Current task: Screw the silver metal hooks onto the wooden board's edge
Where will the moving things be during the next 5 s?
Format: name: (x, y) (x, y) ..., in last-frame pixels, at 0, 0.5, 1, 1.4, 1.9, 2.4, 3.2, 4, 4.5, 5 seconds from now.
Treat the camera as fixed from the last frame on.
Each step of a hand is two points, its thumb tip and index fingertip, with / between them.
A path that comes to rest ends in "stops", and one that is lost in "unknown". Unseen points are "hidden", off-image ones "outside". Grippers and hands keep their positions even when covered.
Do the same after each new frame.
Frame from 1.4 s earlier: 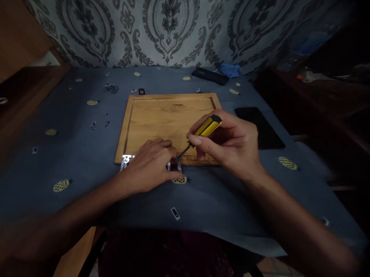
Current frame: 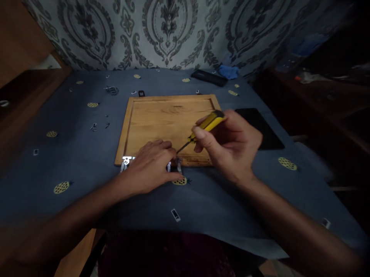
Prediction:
yellow and black screwdriver: (203, 129) (204, 131) (202, 136) (201, 137) (210, 131) (204, 135) (210, 134) (203, 137) (201, 138) (209, 133)
right hand: (188, 130)/(202, 133) (186, 137)/(201, 140) (183, 147)/(194, 140) (180, 146)/(198, 147) (187, 134)/(211, 143) (181, 144)/(203, 146) (191, 136)/(206, 140) (182, 144)/(197, 144) (178, 148)/(199, 149) (186, 137)/(202, 143)

